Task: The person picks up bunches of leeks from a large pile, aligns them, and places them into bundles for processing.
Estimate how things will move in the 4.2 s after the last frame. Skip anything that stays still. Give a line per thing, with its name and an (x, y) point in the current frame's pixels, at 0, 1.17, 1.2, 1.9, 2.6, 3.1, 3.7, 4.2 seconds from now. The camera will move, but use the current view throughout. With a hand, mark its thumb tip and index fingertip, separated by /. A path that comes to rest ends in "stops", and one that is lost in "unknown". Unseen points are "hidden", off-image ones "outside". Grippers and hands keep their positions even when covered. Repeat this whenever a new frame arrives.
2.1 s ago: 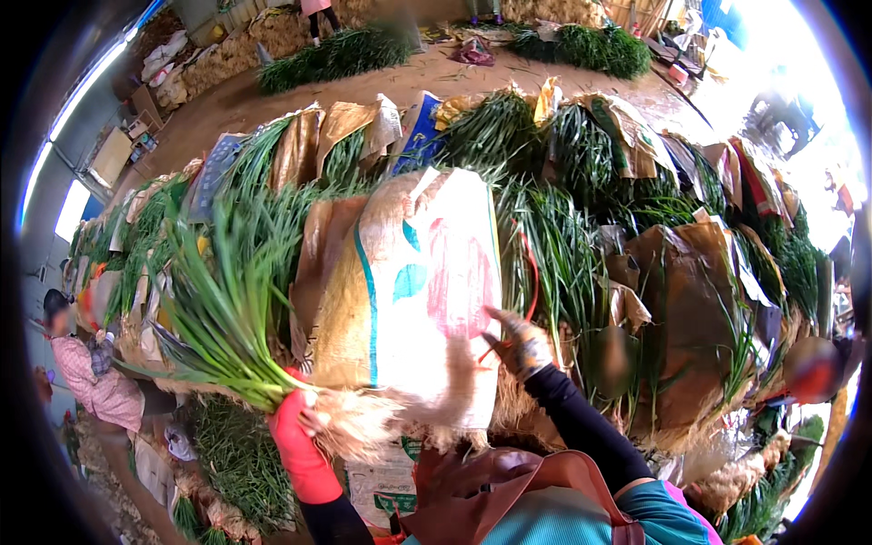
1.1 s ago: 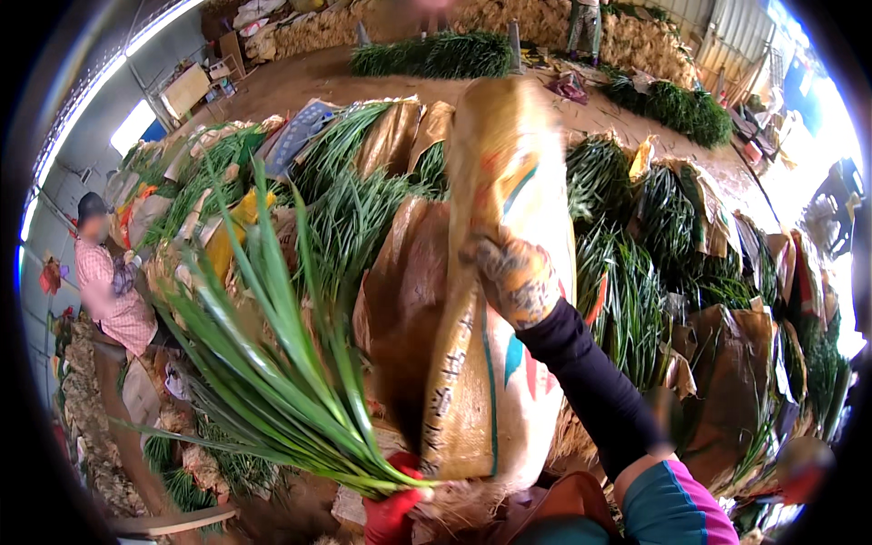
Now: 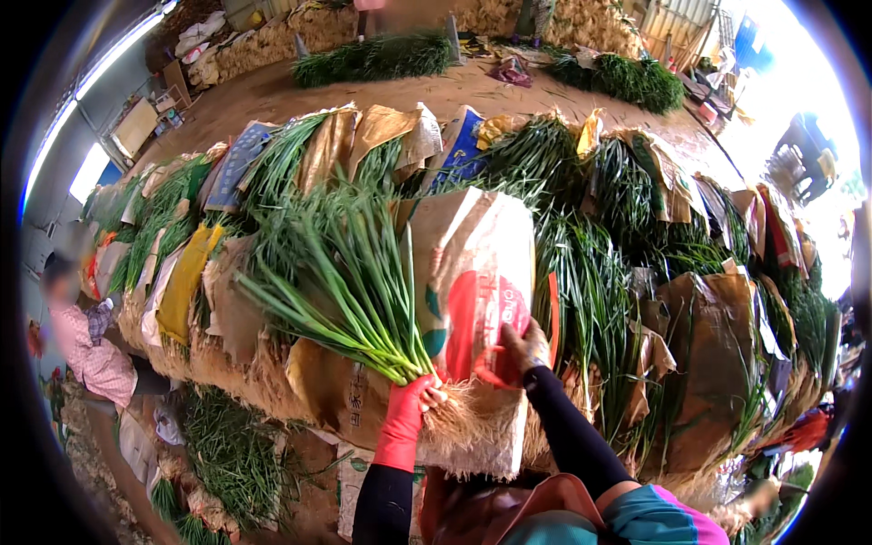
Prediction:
bunch of leeks: (371, 320) (359, 297) (368, 295) (244, 399) (305, 350) (410, 304) (418, 305) (418, 305)
red plastic tie strap: (553, 313) (553, 313) (517, 352) (414, 285) (427, 335) (367, 359) stops
left hand: (422, 382)/(427, 379) (408, 331)/(416, 330) (410, 334)/(418, 330) (288, 450)/(295, 424) (368, 439)/(372, 410) (453, 358)/(458, 361) (404, 377)/(408, 378) (559, 417)/(559, 421)
right hand: (501, 334)/(519, 319) (474, 310)/(476, 294) (490, 309)/(495, 297) (369, 322)/(369, 303) (477, 317)/(476, 311) (507, 358)/(504, 340) (485, 417)/(489, 392) (564, 430)/(571, 434)

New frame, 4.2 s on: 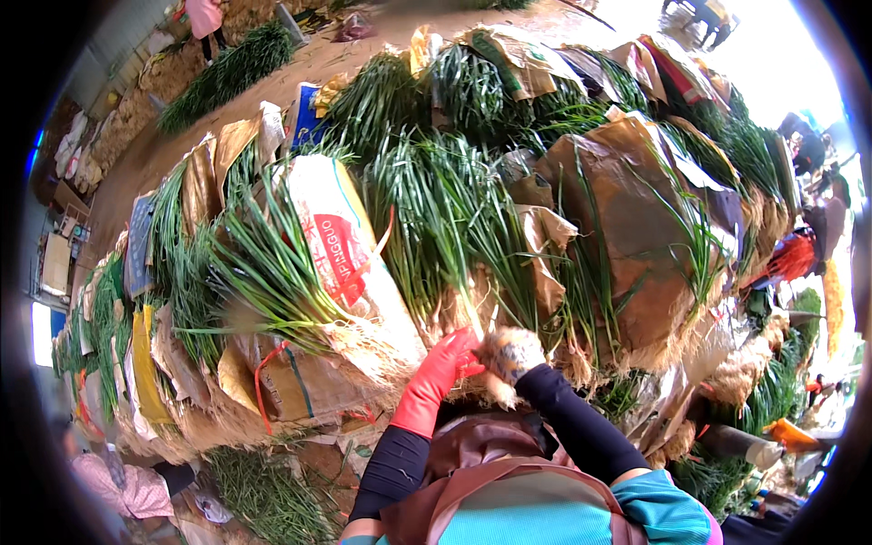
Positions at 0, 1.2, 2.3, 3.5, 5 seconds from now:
bunch of leeks: (461, 293) (465, 345) (439, 328) (472, 328) (465, 335)
left hand: (465, 334)/(475, 336) (472, 396)/(483, 406) (453, 372)/(462, 383) (488, 382)/(499, 388) (486, 393)/(487, 396)
right hand: (481, 345)/(495, 346) (486, 344)/(480, 347) (474, 374)/(475, 365) (499, 362)/(503, 362) (513, 400)/(517, 397)

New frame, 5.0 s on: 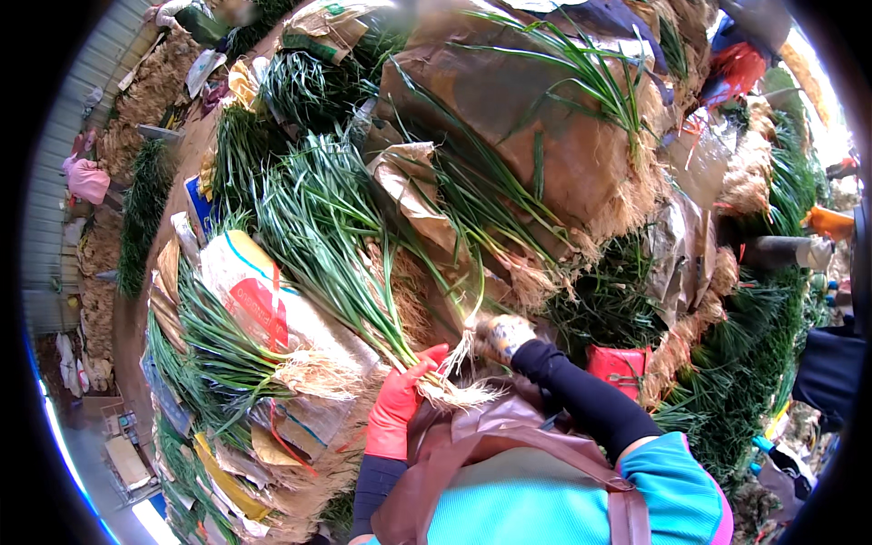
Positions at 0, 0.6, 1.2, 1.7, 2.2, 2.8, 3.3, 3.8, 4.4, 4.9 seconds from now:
bunch of leeks: (375, 320) (384, 330) (363, 319) (375, 303) (395, 311) (359, 316) (371, 297) (331, 310) (403, 305) (420, 312)
left hand: (428, 362)/(433, 363) (423, 379)/(442, 380) (399, 360)/(400, 336) (427, 361)/(436, 339) (444, 364)/(456, 360) (405, 387)/(400, 343) (414, 338)/(430, 325) (355, 374)/(370, 363) (456, 351)/(470, 352) (479, 358)/(493, 358)
right hand: (476, 347)/(483, 340) (457, 339)/(445, 338) (548, 334)/(557, 326) (496, 326)/(488, 323) (460, 333)/(451, 333) (445, 274)/(448, 273) (459, 323)/(463, 324) (516, 267)/(526, 269) (474, 293)/(468, 299) (513, 326)/(501, 330)

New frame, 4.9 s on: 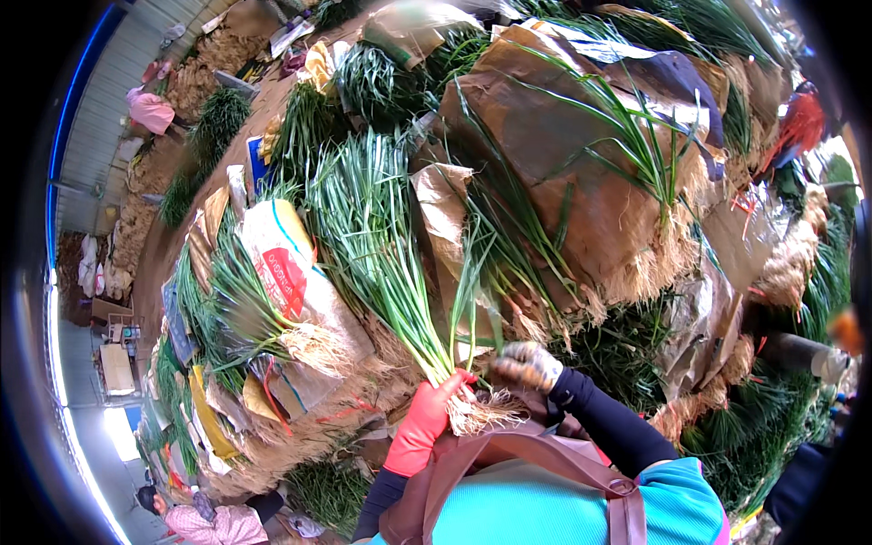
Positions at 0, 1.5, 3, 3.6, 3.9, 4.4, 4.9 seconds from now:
bunch of leeks: (420, 320) (435, 327) (397, 290) (446, 285) (436, 294) (446, 293) (446, 296)
crumpled brown paper wrapper: (447, 232) (447, 220) (504, 247) stops
left hand: (457, 376)/(472, 380) (460, 402)/(467, 412) (423, 344)/(445, 322) (495, 332)/(511, 326) (470, 348)/(491, 340) (474, 343)/(497, 333) (481, 348)/(502, 339)
right hand: (494, 357)/(485, 357) (475, 220)/(468, 237) (575, 260)/(585, 257) (599, 265)/(591, 264) (634, 318)/(632, 326) (582, 306)/(584, 300) (567, 307)/(572, 299)

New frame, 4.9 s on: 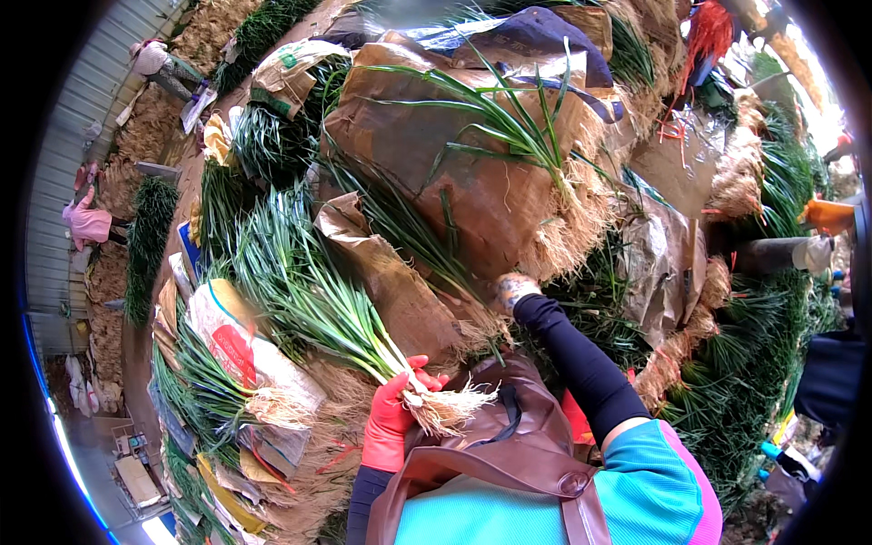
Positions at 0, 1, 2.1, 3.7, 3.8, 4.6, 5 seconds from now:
bunch of leeks: (357, 334) (371, 327) (376, 319) (371, 311) (374, 311) (332, 316) (394, 307)
left hand: (404, 373)/(425, 358) (424, 355)/(440, 350) (411, 350)/(426, 333) (405, 368)/(422, 342) (413, 364)/(433, 343) (356, 403)/(364, 402) (433, 373)/(445, 370)
right hand: (494, 302)/(498, 293) (443, 320)/(434, 310) (435, 342)/(437, 338) (458, 356)/(471, 352) (456, 370)/(468, 363) (445, 263)/(450, 259) (443, 326)/(453, 322)

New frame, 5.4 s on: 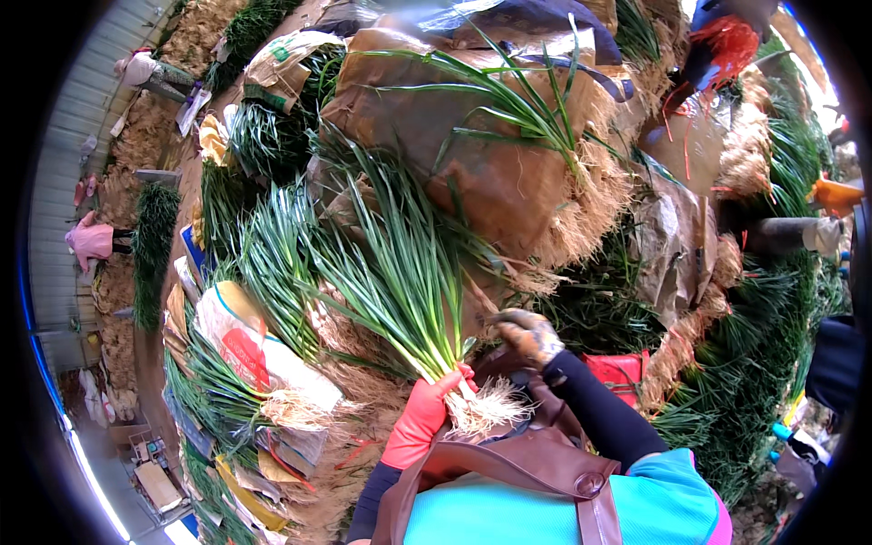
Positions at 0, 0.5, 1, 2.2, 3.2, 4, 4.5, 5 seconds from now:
bunch of leeks: (411, 307) (411, 308) (411, 307) (407, 295) (400, 292) (385, 299) (403, 304) (401, 305)
left hand: (458, 373)/(467, 369) (463, 377)/(470, 374) (467, 381)/(472, 375) (451, 343)/(467, 335) (431, 346)/(444, 325) (408, 362)/(429, 339) (437, 358)/(453, 345) (432, 361)/(447, 346)
right hand: (500, 325)/(494, 323) (469, 345)/(471, 330) (452, 324)/(463, 315) (478, 344)/(483, 335) (500, 285)/(509, 285) (489, 292)/(493, 292) (452, 315)/(462, 312) (455, 340)/(451, 337)

